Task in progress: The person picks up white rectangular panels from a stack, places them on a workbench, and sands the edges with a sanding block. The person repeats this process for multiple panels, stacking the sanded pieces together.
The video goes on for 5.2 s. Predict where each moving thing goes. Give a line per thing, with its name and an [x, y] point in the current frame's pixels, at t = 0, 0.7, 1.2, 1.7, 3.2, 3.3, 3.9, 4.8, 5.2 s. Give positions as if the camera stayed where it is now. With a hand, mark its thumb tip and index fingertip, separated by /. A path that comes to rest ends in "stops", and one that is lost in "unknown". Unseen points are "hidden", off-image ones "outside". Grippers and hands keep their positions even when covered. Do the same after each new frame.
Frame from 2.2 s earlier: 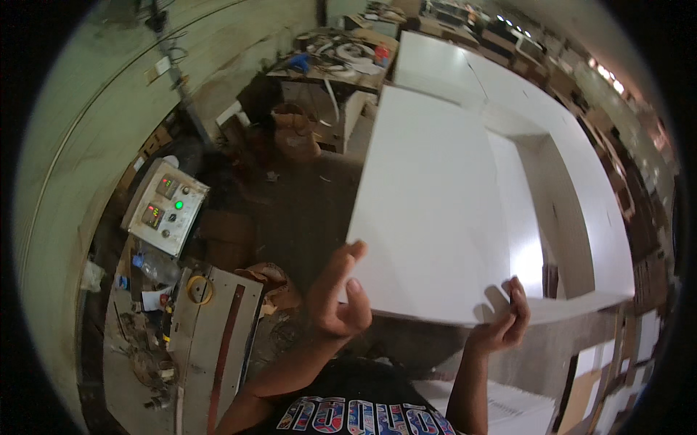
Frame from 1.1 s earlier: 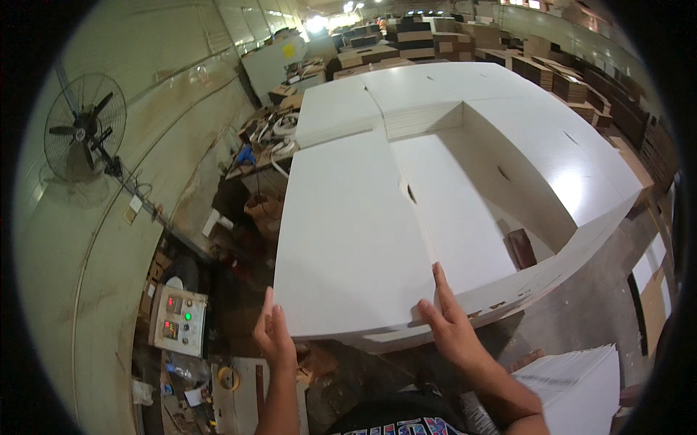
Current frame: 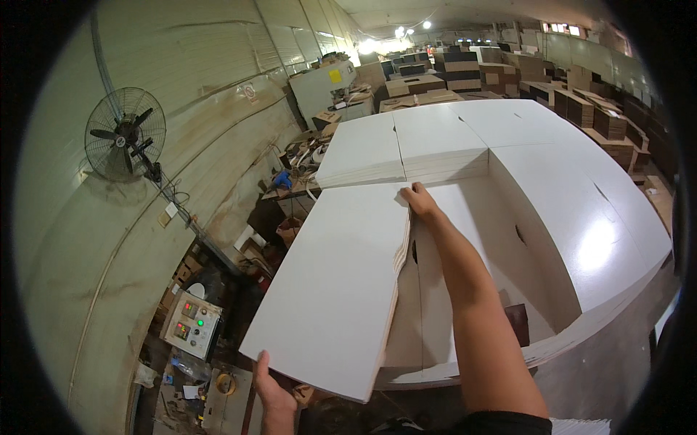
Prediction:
stack of white notched panels: [340, 281] [353, 272] [377, 312] [385, 309] [370, 307] [369, 307] [373, 303] [377, 298] [379, 297]
left hand: [261, 350]/[270, 343] [245, 269]/[257, 269] [268, 269]/[284, 270] [250, 314]/[258, 297] [254, 356]/[245, 334] [254, 355]/[246, 334] [259, 353]/[253, 342] [263, 353]/[257, 344] [264, 356]/[258, 347]
right hand: [401, 190]/[407, 190] [461, 273]/[472, 277] [509, 345]/[512, 350] [531, 345]/[534, 328] [524, 357]/[533, 331] [517, 355]/[531, 330] [512, 355]/[523, 344] [504, 356]/[519, 340] [506, 354]/[518, 344]

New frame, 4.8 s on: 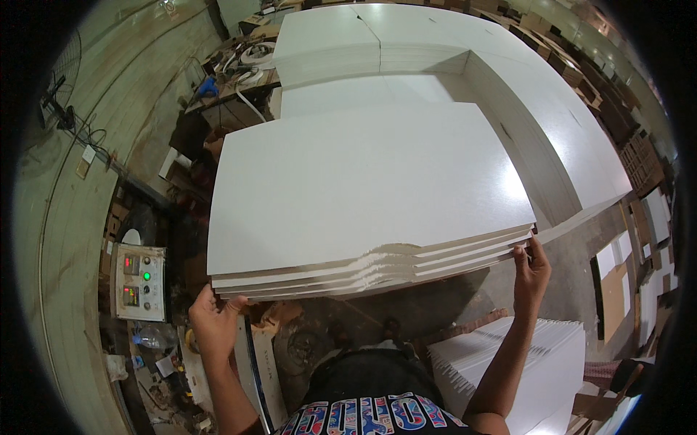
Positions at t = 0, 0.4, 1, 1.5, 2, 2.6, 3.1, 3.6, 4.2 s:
stack of white notched panels: [365, 190] [365, 189] [365, 190] [366, 184] [383, 181] [371, 186] stops
dark brown sanding block: [533, 214] [533, 214] [533, 214] [533, 214] [533, 214] [536, 215] [432, 254] [235, 283] [252, 282]
left hand: [246, 291]/[231, 281] [249, 294]/[233, 283] [253, 299]/[233, 292] [245, 287]/[223, 302] [236, 285]/[211, 305] [196, 289]/[187, 282] [345, 284]/[331, 226] [246, 278]/[232, 273] [258, 298]/[251, 294]
right hand: [516, 245]/[522, 231] [516, 243]/[521, 235] [510, 254]/[520, 237] [507, 245]/[519, 232] [515, 240]/[524, 228] [528, 220]/[529, 218] [452, 266]/[430, 255] [286, 327]/[287, 260] [291, 311]/[277, 259]

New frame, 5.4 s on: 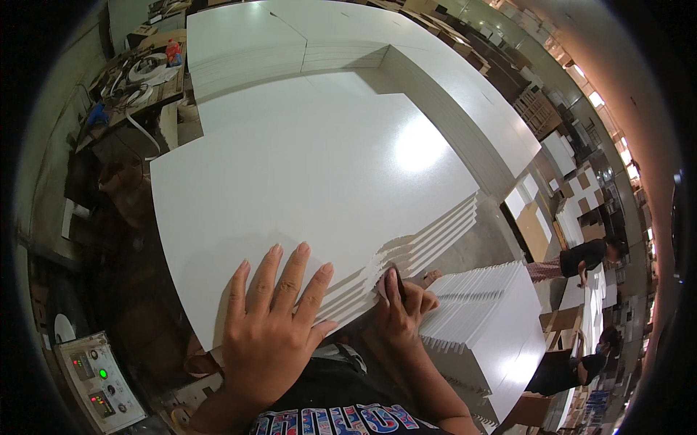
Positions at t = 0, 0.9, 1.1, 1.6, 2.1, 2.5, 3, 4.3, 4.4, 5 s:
dark brown sanding block: [393, 283] [395, 293] [392, 296] [369, 312] [402, 292] [406, 286] [390, 300] [417, 284] [395, 286] [382, 296]
left hand: [329, 328]/[325, 271] [325, 326]/[324, 271] [326, 326]/[322, 271] [325, 328]/[321, 270] [320, 325]/[314, 270] [314, 321]/[308, 268] [321, 321]/[315, 270] stops
right hand: [389, 296]/[395, 272] [380, 302]/[389, 287] [377, 309]/[383, 299] [361, 315]/[369, 301] [377, 301]/[391, 281] [386, 295]/[400, 277] [377, 304]/[390, 287] [390, 301]/[399, 274] [389, 301]/[398, 274] [385, 310]/[384, 285]

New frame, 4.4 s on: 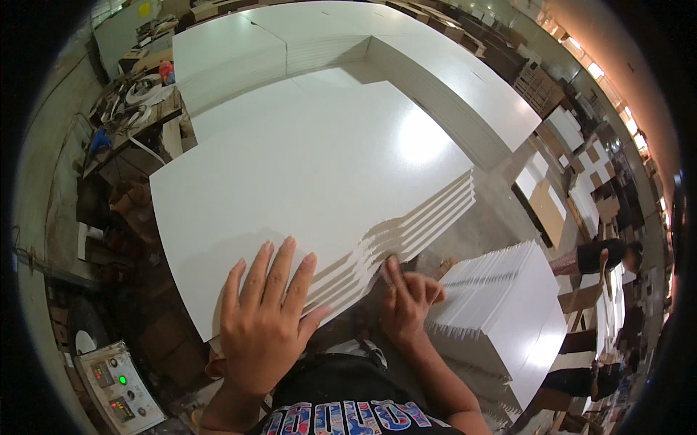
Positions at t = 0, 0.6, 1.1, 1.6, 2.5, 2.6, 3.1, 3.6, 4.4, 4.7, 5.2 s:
dark brown sanding block: [390, 271] [375, 282] [402, 264] [375, 282] [379, 293] [387, 268] [357, 289] [380, 269] [391, 256] [383, 258] [367, 269]
right hand: [389, 288]/[395, 260] [384, 297]/[378, 271] [392, 288]/[393, 260] [387, 298]/[382, 270] [386, 306]/[377, 279] [387, 296]/[382, 266] [368, 303]/[361, 277] [383, 288]/[376, 263] [391, 278]/[387, 252] [391, 278]/[382, 254] [375, 287]/[366, 260]

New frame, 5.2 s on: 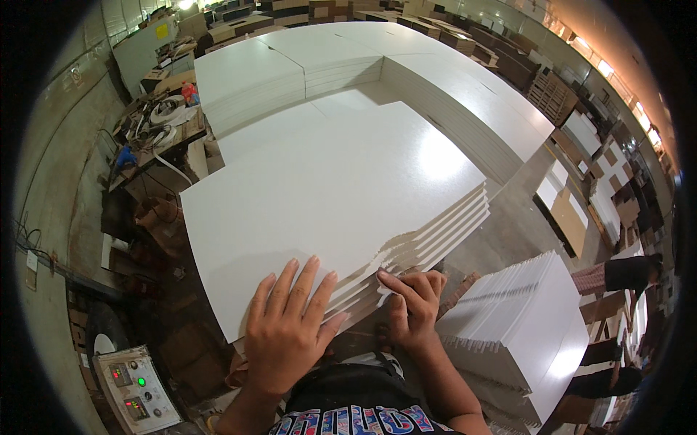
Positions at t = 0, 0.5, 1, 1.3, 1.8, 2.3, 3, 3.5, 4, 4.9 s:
dark brown sanding block: [384, 281] [400, 270] [402, 265] [421, 261] [437, 246] [423, 292] [438, 268] [438, 251] [424, 240] [409, 290]
right hand: [392, 297]/[384, 272] [406, 291]/[398, 265] [405, 288]/[398, 263] [414, 279]/[414, 254] [434, 264]/[434, 239] [417, 302]/[421, 279] [425, 285]/[428, 262] [428, 274]/[427, 248] [419, 268]/[416, 238] [410, 299]/[406, 277]

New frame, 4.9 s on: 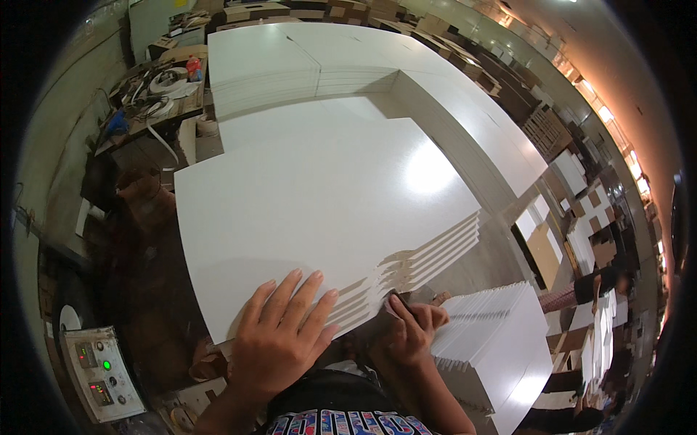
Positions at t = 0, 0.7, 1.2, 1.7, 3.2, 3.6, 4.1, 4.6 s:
dark brown sanding block: [395, 306] [403, 304] [384, 310] [379, 294] [381, 295] [404, 279] [374, 287] [405, 259]
right hand: [395, 314]/[395, 293] [407, 317]/[404, 296] [386, 322]/[383, 300] [376, 309]/[374, 287] [381, 316]/[381, 296] [390, 300]/[392, 281] [383, 297]/[377, 279] [400, 280]/[401, 255]

